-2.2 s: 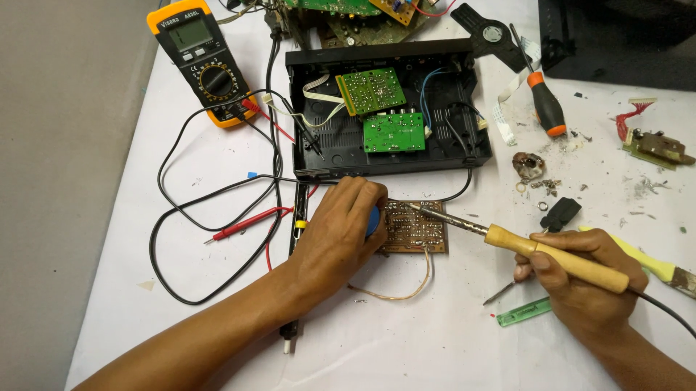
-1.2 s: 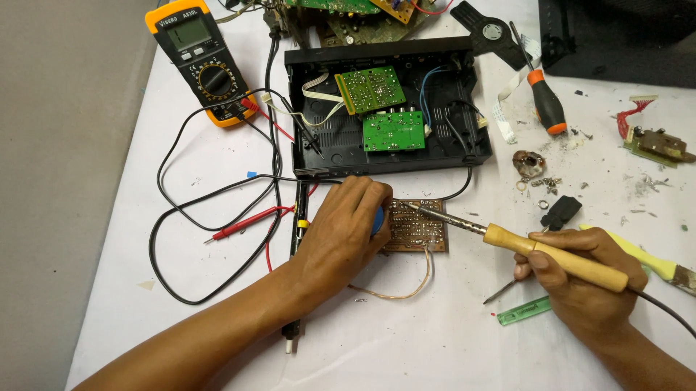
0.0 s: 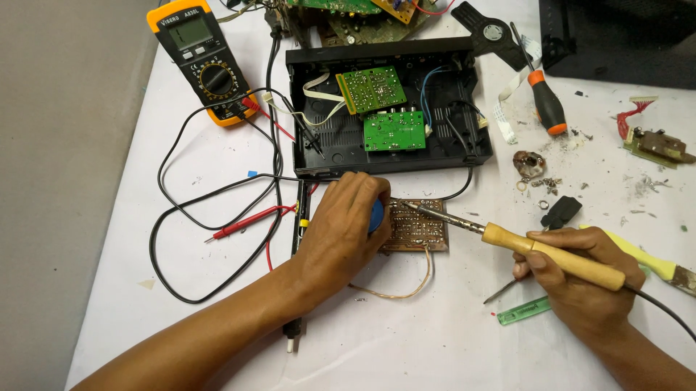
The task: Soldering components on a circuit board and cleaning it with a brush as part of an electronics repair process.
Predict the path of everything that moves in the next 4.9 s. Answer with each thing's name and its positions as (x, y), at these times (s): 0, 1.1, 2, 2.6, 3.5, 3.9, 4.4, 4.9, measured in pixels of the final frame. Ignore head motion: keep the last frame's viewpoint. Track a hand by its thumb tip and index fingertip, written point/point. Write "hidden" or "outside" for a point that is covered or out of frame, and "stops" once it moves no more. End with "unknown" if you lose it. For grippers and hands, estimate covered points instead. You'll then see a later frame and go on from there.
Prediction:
wooden-handled soldering iron: (513, 243) (523, 242) (517, 244) (516, 243) (532, 236) (596, 204) (675, 181) (660, 187)
left hand: (386, 207)/(386, 200) (384, 223)/(389, 206) (387, 220)/(391, 208) (384, 221)/(391, 208) (388, 211)/(389, 204) (390, 211)/(385, 203) (381, 201)/(379, 195) (378, 215)/(382, 206)
right hand: (532, 252)/(541, 238) (543, 244)/(548, 236) (536, 249)/(543, 236) (535, 249)/(542, 236) (559, 237)/(561, 234) (631, 205)/(618, 206) outside outside

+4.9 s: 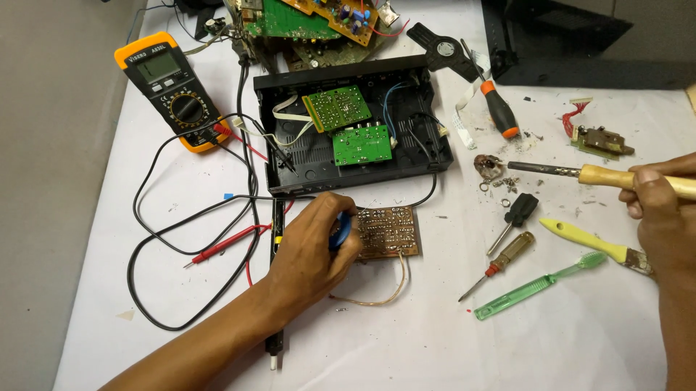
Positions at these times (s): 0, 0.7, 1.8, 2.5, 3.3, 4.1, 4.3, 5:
wooden-handled soldering iron: (607, 178) (599, 179) (495, 235) stops
blue solder wire spool: (340, 229) (339, 220) (352, 236) stops
right hand: (649, 167)/(637, 167) (642, 169)/(632, 169) (516, 237)/(518, 232) (509, 236)/(512, 232) stops

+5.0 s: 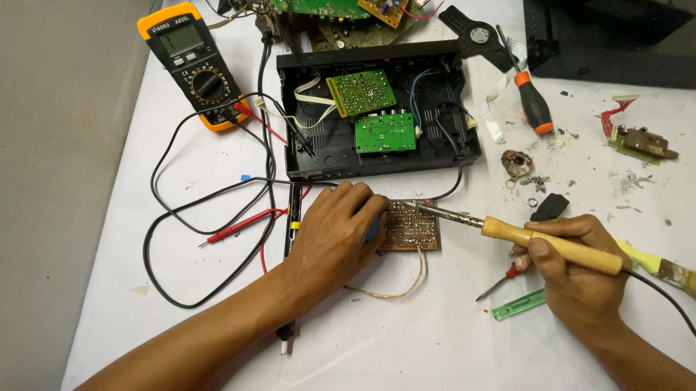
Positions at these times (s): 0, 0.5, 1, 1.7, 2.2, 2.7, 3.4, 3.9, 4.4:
wooden-handled soldering iron: (513, 235) (516, 235) (515, 236) (514, 236) (518, 236) (523, 233) (529, 231) (524, 231) (520, 231)
blue solder wire spool: (372, 228) (372, 227) (372, 230) (373, 231) (373, 230) (371, 227) (366, 209) (376, 221) (377, 221)
right hand: (535, 237)/(536, 231) (540, 236)/(541, 231) (538, 236)/(538, 231) (537, 236)/(537, 231) (543, 236)/(540, 232) (550, 233)/(546, 232) (556, 227)/(554, 226) (551, 228)/(549, 226) (544, 230)/(544, 227)

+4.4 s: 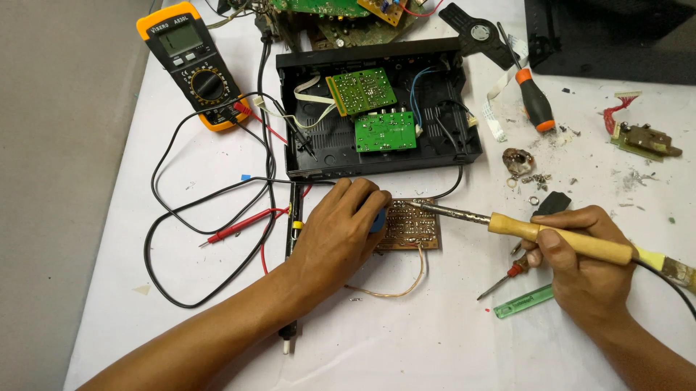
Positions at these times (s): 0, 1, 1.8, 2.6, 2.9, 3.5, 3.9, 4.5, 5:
wooden-handled soldering iron: (521, 229) (520, 229) (526, 231) (520, 231) (523, 231) (523, 231) (532, 225) (554, 216) (555, 217)
right hand: (545, 229)/(545, 225) (545, 227)/(544, 224) (551, 226)/(548, 224) (545, 229)/(541, 226) (551, 229)/(546, 226) (551, 230)/(547, 226) (560, 224)/(557, 219) (588, 214)/(581, 212) (592, 216)/(582, 216)

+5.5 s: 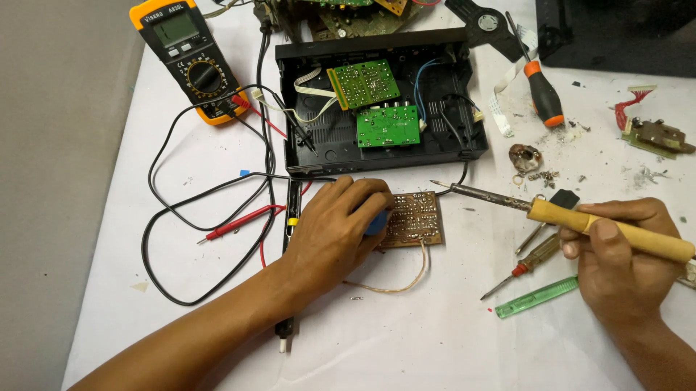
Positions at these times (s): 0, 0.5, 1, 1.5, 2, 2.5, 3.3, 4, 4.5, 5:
wooden-handled soldering iron: (561, 217) (552, 216) (552, 216) (553, 216) (552, 218) (548, 219) (537, 222) stops
blue solder wire spool: (375, 223) (382, 195) (373, 184) (387, 212) (373, 184) (383, 213) (386, 214) stops
left hand: (382, 222)/(389, 203) (394, 198)/(394, 187) (377, 204)/(400, 181) (396, 203)/(395, 200) (380, 194)/(398, 186) (391, 209)/(394, 202) (394, 203)/(396, 199) (392, 214)/(397, 198) (397, 205)/(398, 198) (396, 204)/(399, 197)
right hand: (601, 216)/(593, 214) (588, 216)/(579, 213) (588, 214)/(580, 214) (587, 213)/(580, 213) (585, 214)/(579, 214) (581, 216)/(576, 215) (567, 218)/(561, 217) stops

